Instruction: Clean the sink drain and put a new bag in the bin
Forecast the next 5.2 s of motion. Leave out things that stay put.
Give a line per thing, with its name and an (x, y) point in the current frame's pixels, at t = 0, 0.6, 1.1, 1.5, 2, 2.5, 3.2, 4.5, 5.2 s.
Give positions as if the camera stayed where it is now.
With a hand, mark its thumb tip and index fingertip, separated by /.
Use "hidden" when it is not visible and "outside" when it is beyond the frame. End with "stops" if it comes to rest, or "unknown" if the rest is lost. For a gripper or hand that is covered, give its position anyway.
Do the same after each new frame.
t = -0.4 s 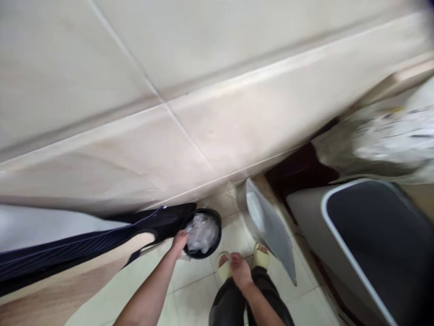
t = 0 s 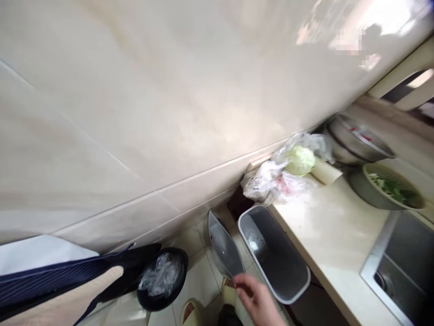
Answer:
plastic bag with yellow and black print: (263, 179) (278, 179) (281, 249) (275, 275) (305, 282) (297, 268) (266, 258) (273, 250) (267, 250)
right hand: (237, 290)/(234, 283) (299, 176)/(291, 176) (313, 281)/(298, 255) (314, 311)/(303, 272) outside (325, 315)/(323, 292) (267, 295)/(260, 287) (317, 304)/(313, 300) (307, 291)/(300, 293)

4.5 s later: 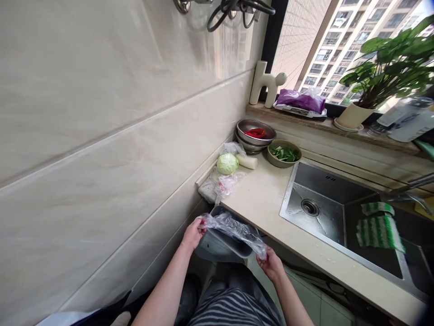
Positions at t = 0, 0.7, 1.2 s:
left hand: (204, 216)/(206, 223) (214, 220)/(208, 211) (220, 219)/(223, 207)
right hand: (264, 247)/(263, 246) (255, 243)/(254, 247) (257, 242)/(260, 239)

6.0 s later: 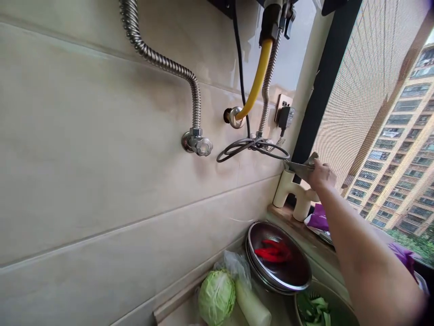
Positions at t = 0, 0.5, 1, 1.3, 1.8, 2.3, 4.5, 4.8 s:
right hand: (311, 175)/(309, 167) (307, 189)/(317, 169) (286, 273)/(283, 255) outside outside unknown

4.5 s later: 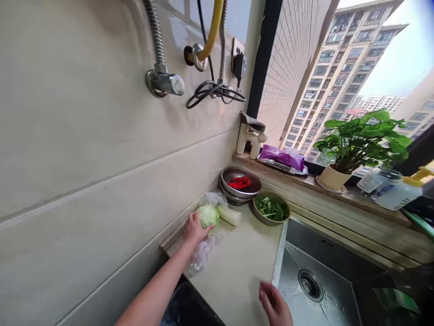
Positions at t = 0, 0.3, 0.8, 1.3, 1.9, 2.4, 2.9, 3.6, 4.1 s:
green cabbage: (207, 216) (210, 214) (218, 222) (221, 223) (221, 223) (212, 225) (223, 214) (213, 209) (215, 208)
white radish piece: (230, 215) (229, 215) (247, 226) (248, 228) (243, 218) (248, 217) (248, 217) (248, 217) (243, 214)
clear plastic bag with red print: (202, 254) (202, 254) (200, 249) (196, 244) (190, 238) (180, 253) (184, 248) (183, 240) (185, 237)
plain clear plastic bag: (215, 198) (215, 198) (215, 198) (229, 212) (200, 213) (194, 235) (196, 230) (190, 227) (198, 227)
left hand: (210, 227)/(199, 214) (213, 225)/(200, 207) (208, 240)/(216, 218) (226, 211)/(222, 199) (185, 203)/(189, 203) (199, 247)/(189, 236) (197, 232)/(196, 227) (207, 231)/(200, 218) (207, 231)/(203, 223)

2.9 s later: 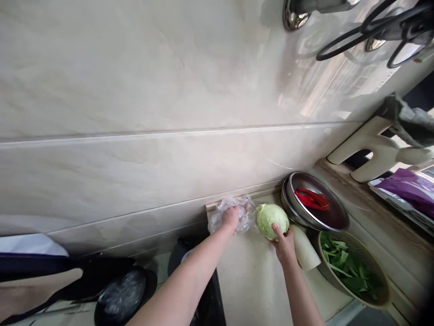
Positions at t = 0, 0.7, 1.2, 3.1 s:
green cabbage: (272, 221) (261, 206) stops
white radish piece: (304, 248) (304, 248) (298, 238) (303, 262)
clear plastic bag with red print: (220, 220) (223, 215) (225, 213) (234, 231)
plain clear plastic bag: (236, 213) (234, 208) (240, 212) (246, 235)
left hand: (237, 216)/(237, 210) (246, 222)/(244, 205) (246, 221)/(245, 212) outside
right hand: (273, 224)/(282, 219) (262, 218)/(278, 206) (293, 244)/(298, 234) unknown

